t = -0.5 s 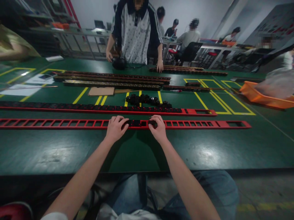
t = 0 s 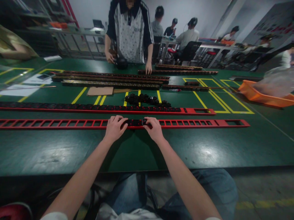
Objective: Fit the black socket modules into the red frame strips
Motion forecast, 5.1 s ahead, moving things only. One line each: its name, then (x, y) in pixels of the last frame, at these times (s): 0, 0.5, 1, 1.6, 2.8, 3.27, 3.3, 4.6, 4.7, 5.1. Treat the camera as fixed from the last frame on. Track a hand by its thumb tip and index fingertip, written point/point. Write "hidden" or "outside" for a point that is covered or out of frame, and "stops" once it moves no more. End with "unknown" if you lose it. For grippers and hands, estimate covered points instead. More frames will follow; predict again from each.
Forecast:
left hand: (126, 124)/(127, 119) (127, 124)/(127, 119) (128, 125)/(128, 119) (133, 124)/(133, 118) (141, 124)/(142, 121) stops
right hand: (144, 125)/(146, 125) (144, 124)/(144, 124) (144, 125)/(141, 121) (145, 125)/(141, 121) (146, 124)/(143, 121) (153, 112)/(152, 109) (155, 110)/(154, 106) (156, 121)/(157, 115) (156, 122)/(155, 116) (155, 123)/(153, 118)

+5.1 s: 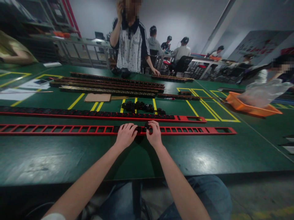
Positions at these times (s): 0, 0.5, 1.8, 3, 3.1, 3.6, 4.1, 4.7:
right hand: (149, 129)/(147, 124) (149, 129)/(148, 124) (147, 129)/(146, 125) (145, 129)/(143, 124) (146, 129)/(143, 125) (145, 131)/(143, 125) (145, 130)/(143, 127) (150, 120)/(151, 118)

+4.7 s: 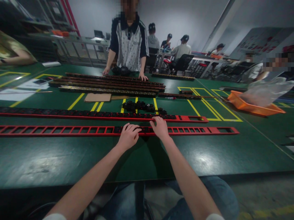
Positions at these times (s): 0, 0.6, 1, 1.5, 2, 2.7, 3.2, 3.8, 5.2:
black socket module: hidden (160, 110) (164, 114) (161, 127) (165, 127) (165, 129) (165, 129) (165, 127) (158, 127)
left hand: (137, 133)/(142, 130) (137, 132)/(142, 130) (137, 132)/(142, 130) (137, 132)/(142, 130) (137, 133)/(142, 130) (145, 138)/(149, 132) (145, 136)/(150, 131) stops
right hand: (152, 120)/(152, 118) (160, 112)/(162, 111) (163, 116)/(163, 111) (159, 128)/(162, 125) (160, 126)/(164, 125) (161, 126)/(161, 124) (161, 126)/(162, 127) (161, 127)/(164, 123) (156, 129)/(158, 122)

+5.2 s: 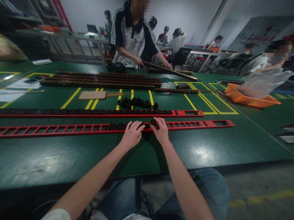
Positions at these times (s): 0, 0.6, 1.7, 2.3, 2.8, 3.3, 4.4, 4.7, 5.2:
black socket module: (153, 123) (151, 125) (147, 125) (147, 126) (147, 126) (147, 125) hidden hidden hidden
left hand: (140, 132)/(145, 126) (140, 132)/(144, 127) (140, 132)/(144, 127) (140, 132)/(145, 127) (140, 132)/(145, 127) (140, 132)/(145, 127) (149, 127)/(150, 124) stops
right hand: (152, 124)/(153, 117) (151, 126)/(151, 122) (149, 127)/(146, 124) (149, 127)/(147, 126) (150, 127)/(149, 127) (150, 127)/(150, 129) (153, 126)/(152, 128) (159, 113)/(158, 112) (159, 106)/(158, 107)

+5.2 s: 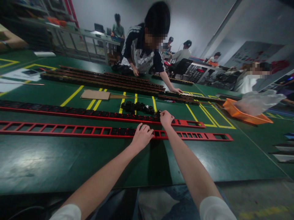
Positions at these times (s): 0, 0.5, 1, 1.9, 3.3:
black socket module: (159, 113) (157, 112) (167, 129) (170, 133) (156, 134)
right hand: (162, 113)/(160, 115) (156, 113)/(157, 112) (165, 132)/(167, 128) (168, 134)/(170, 131) (159, 136)/(155, 131)

